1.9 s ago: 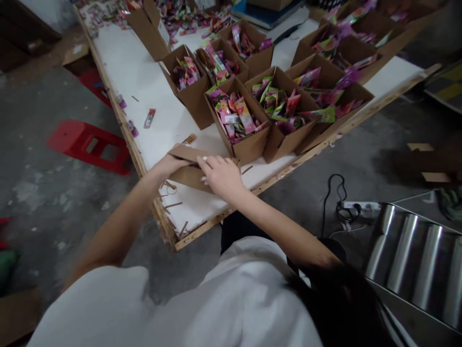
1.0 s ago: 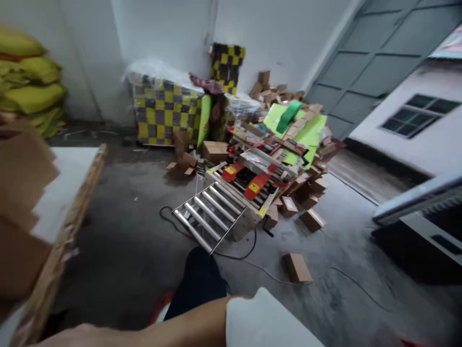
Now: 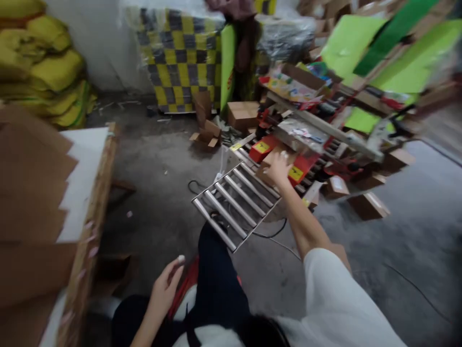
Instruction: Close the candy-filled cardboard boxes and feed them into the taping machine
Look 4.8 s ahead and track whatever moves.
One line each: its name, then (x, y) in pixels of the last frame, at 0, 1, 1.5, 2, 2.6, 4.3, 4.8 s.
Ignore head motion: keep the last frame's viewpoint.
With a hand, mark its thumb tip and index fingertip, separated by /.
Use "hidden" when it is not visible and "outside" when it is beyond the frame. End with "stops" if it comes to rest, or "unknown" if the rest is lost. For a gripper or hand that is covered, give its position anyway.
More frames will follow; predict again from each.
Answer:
cardboard candy box: hidden outside hidden (242, 213) (243, 215) hidden hidden
right hand: (264, 164)/(275, 153) outside outside (265, 213)/(266, 209) (248, 204)/(253, 199) outside outside

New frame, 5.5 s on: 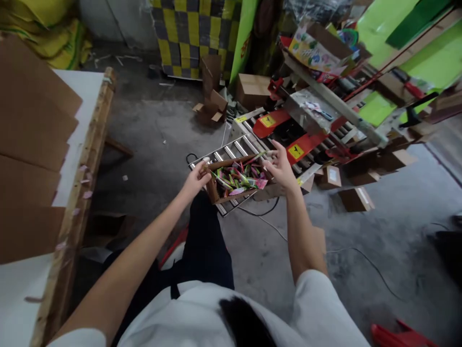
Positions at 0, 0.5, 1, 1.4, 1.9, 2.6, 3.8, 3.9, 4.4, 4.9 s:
cardboard candy box: (238, 178) (234, 181) (230, 181) (231, 183) (232, 185) (236, 181) hidden hidden hidden hidden
cardboard candy box: outside outside outside outside outside outside outside outside hidden (144, 225)
left hand: (210, 176)/(209, 164) (227, 177)/(223, 170) (229, 179)/(226, 164) (225, 178)/(230, 169) (219, 188)/(226, 177) (231, 185)/(237, 175) outside outside unknown
right hand: (262, 164)/(264, 152) (248, 181)/(241, 180) (246, 180)/(252, 178) (251, 169)/(248, 168) (251, 168)/(263, 161) (244, 175)/(258, 160) unknown

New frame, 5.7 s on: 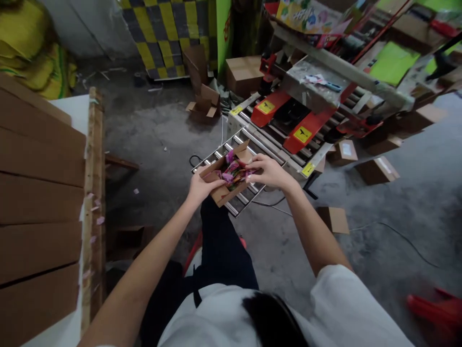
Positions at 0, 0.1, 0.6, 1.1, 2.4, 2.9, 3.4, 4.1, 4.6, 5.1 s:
cardboard candy box: hidden hidden hidden hidden outside hidden (237, 182) (240, 182) (244, 180) (238, 187)
left hand: (227, 180)/(217, 168) (225, 180)/(216, 168) (221, 180)/(226, 171) (225, 190)/(230, 182) outside unknown
right hand: (241, 178)/(243, 169) (237, 173)/(243, 163) (232, 174)/(230, 174) (246, 173)/(244, 165) outside outside (266, 177)/(261, 166) (251, 166)/(251, 158) (235, 170)/(235, 170) (235, 181)/(239, 165)

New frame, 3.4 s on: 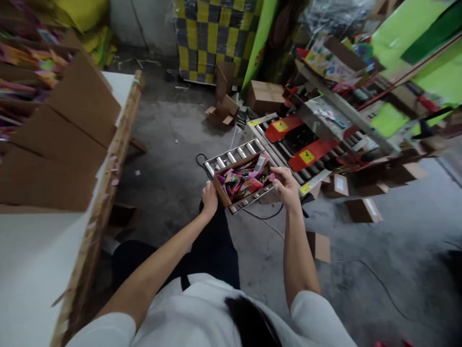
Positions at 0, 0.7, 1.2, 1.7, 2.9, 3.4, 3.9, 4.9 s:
cardboard candy box: hidden hidden hidden hidden outside (53, 175) (246, 169) (241, 180)
left hand: (221, 183)/(220, 178) (239, 182)/(237, 168) (232, 177)/(237, 167) (230, 190)/(244, 184) outside unknown
right hand: (272, 179)/(269, 170) (259, 170)/(260, 163) (244, 170)/(243, 171) (243, 178)/(250, 166) outside (95, 197)/(106, 193) (265, 157)/(269, 157) (249, 162)/(255, 149)

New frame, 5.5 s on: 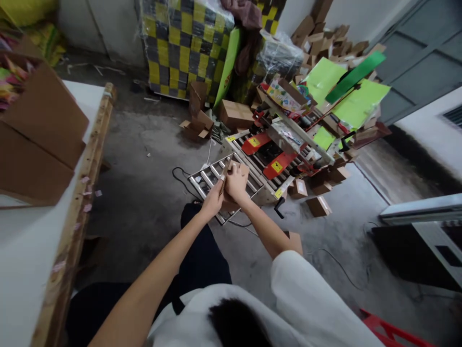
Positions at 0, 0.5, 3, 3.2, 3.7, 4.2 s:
cardboard candy box: hidden hidden (179, 188) (237, 190) stops
left hand: (223, 194)/(225, 179) (225, 204)/(234, 188) (148, 202)/(161, 196) (206, 191)/(212, 192) (228, 191)/(217, 178) (227, 192)/(230, 180)
right hand: (227, 180)/(226, 174) (236, 183)/(241, 170) (215, 178)/(208, 180) (256, 182)/(251, 184) (238, 191)/(236, 186) (231, 186)/(233, 185)

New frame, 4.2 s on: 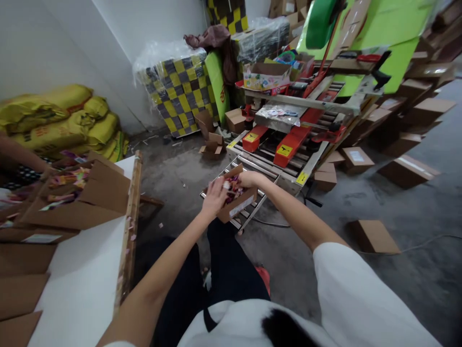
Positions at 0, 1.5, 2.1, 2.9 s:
left hand: (227, 197)/(229, 184) (226, 189)/(223, 188) (240, 198)/(240, 186) (88, 211)/(68, 211)
right hand: (233, 189)/(236, 187) (228, 192)/(227, 188) (245, 186)/(245, 179) (228, 173)/(230, 170)

